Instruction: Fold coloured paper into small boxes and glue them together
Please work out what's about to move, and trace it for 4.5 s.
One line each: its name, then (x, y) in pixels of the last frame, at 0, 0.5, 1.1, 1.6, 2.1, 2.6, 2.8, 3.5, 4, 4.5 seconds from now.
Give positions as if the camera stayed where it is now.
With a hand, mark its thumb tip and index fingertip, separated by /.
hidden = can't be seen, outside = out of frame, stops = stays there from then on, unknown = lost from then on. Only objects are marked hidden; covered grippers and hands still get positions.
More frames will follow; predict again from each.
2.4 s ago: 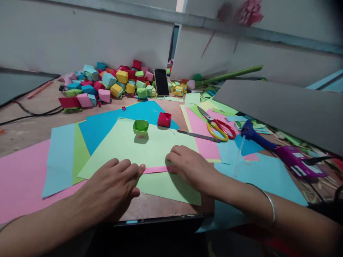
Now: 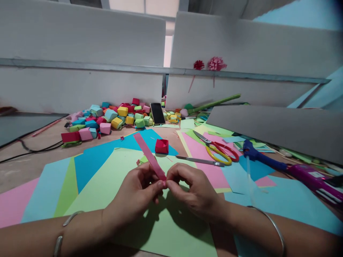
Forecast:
pink paper strip: (151, 158) (152, 157) (167, 148) (166, 152) (164, 165) (163, 151) (151, 160) (165, 159) (172, 161) (170, 158)
right hand: (169, 181)/(170, 185) (170, 185)/(173, 183) (173, 179)/(174, 179) (170, 178)/(166, 175) (174, 179)/(168, 179) (173, 180)/(166, 180) (175, 180)/(171, 188) (170, 179)/(168, 182) stops

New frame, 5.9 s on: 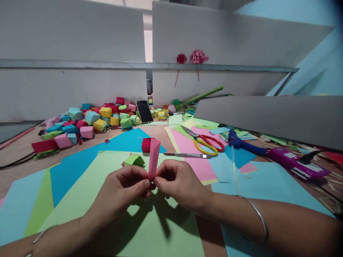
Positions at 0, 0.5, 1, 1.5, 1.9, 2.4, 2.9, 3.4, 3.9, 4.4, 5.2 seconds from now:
pink paper strip: (153, 160) (134, 166) (150, 218) (151, 221) (151, 219) (147, 164) (146, 168) (146, 164) (150, 165) (149, 210) (152, 212)
left hand: (155, 179)/(151, 179) (155, 181)/(149, 185) (156, 184)/(150, 185) (155, 185)/(149, 181) (151, 178)/(145, 175) (153, 176)/(148, 177) (152, 179)/(154, 181) (155, 182)/(153, 179) (154, 186)/(152, 183) (153, 184)/(149, 182) (155, 184)/(151, 178)
right hand: (156, 182)/(153, 181) (157, 187)/(151, 185) (156, 187)/(153, 184) (156, 189)/(155, 183) (157, 184)/(148, 191) (155, 180)/(154, 181) (156, 179)/(152, 181) (153, 180)/(153, 179) (154, 184)/(151, 179) (157, 182)/(151, 184) (157, 183)/(155, 182)

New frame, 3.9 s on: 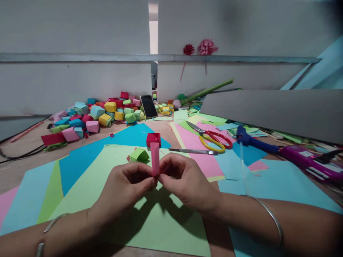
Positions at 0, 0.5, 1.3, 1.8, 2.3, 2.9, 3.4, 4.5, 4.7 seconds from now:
pink paper strip: (155, 160) (155, 204) (158, 206) (156, 200) (155, 167) (153, 165) (155, 170) (157, 203) (157, 196)
left hand: (160, 180)/(158, 178) (159, 178)/(154, 177) (160, 179)/(157, 173) (157, 171)/(149, 171) (158, 172)/(156, 173) (159, 174)/(156, 172) (159, 178)/(155, 177) (160, 183)/(152, 178) (158, 179)/(149, 175)
right hand: (159, 179)/(157, 174) (162, 177)/(156, 178) (163, 178)/(160, 177) (162, 178)/(156, 183) (162, 173)/(159, 176) (158, 175)/(158, 170) (161, 181)/(159, 181) stops

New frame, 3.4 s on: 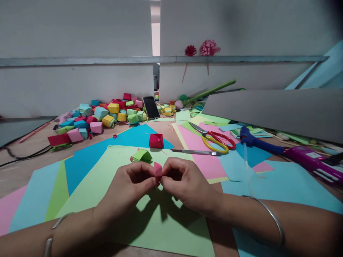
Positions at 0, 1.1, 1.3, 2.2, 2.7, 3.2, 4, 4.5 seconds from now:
pink paper strip: (158, 171) (161, 203) (161, 197) (158, 166) (156, 169) (159, 184) (159, 196) (158, 179)
left hand: (162, 179)/(158, 178) (164, 183)/(155, 179) (162, 179)/(153, 176) (161, 173)/(154, 172) (163, 179)/(156, 173) (163, 180)/(156, 179) (164, 187)/(156, 182) (161, 174)/(158, 174)
right hand: (164, 182)/(162, 181) (164, 183)/(163, 182) (166, 179)/(163, 182) (162, 173)/(165, 175) (159, 179)/(161, 180) (162, 182)/(163, 179) (165, 183)/(164, 185) (164, 175)/(161, 179)

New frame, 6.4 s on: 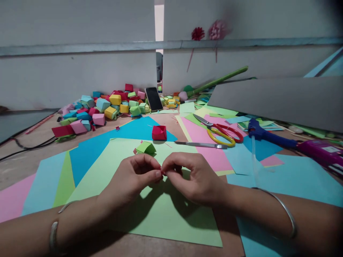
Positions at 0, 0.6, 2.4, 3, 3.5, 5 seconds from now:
pink paper strip: (162, 173) (163, 181) (161, 170) (160, 165) (161, 172) (162, 171)
blue hot glue gun: (262, 133) (262, 133) (323, 90) (244, 178) (233, 189) (227, 195)
left hand: (165, 171)/(159, 169) (168, 182)/(156, 176) (166, 171)/(163, 168) (165, 164)/(164, 168) (165, 167)/(162, 171) (166, 170)/(161, 172)
right hand: (168, 171)/(165, 175) (164, 178)/(178, 189) (301, 113)/(277, 127) (241, 199)/(219, 195) (233, 213)/(216, 216) (226, 218)/(207, 202)

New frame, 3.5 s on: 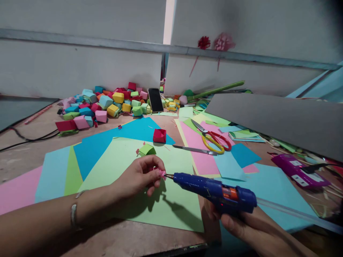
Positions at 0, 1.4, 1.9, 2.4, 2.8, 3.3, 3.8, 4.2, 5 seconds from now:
pink paper strip: (162, 174) (163, 173) (163, 172) (160, 157) (149, 142) (148, 143) (149, 148) (175, 142) hidden
blue hot glue gun: (217, 192) (212, 196) (226, 191) (237, 166) (243, 151) stops
red paper box: (160, 136) (160, 136) (160, 136) (160, 136) (160, 136) (164, 157) (164, 158) (164, 159) (168, 158)
left hand: (166, 170)/(163, 173) (167, 173)/(163, 174) (166, 171)/(161, 173) (163, 159)/(157, 161) (150, 141)/(147, 145) (149, 141)/(147, 143) (152, 150)/(144, 151) (157, 163)/(154, 151) (156, 170)/(168, 161)
right hand: (215, 209)/(203, 211) (210, 213)/(196, 199) (229, 203)/(215, 188) unknown

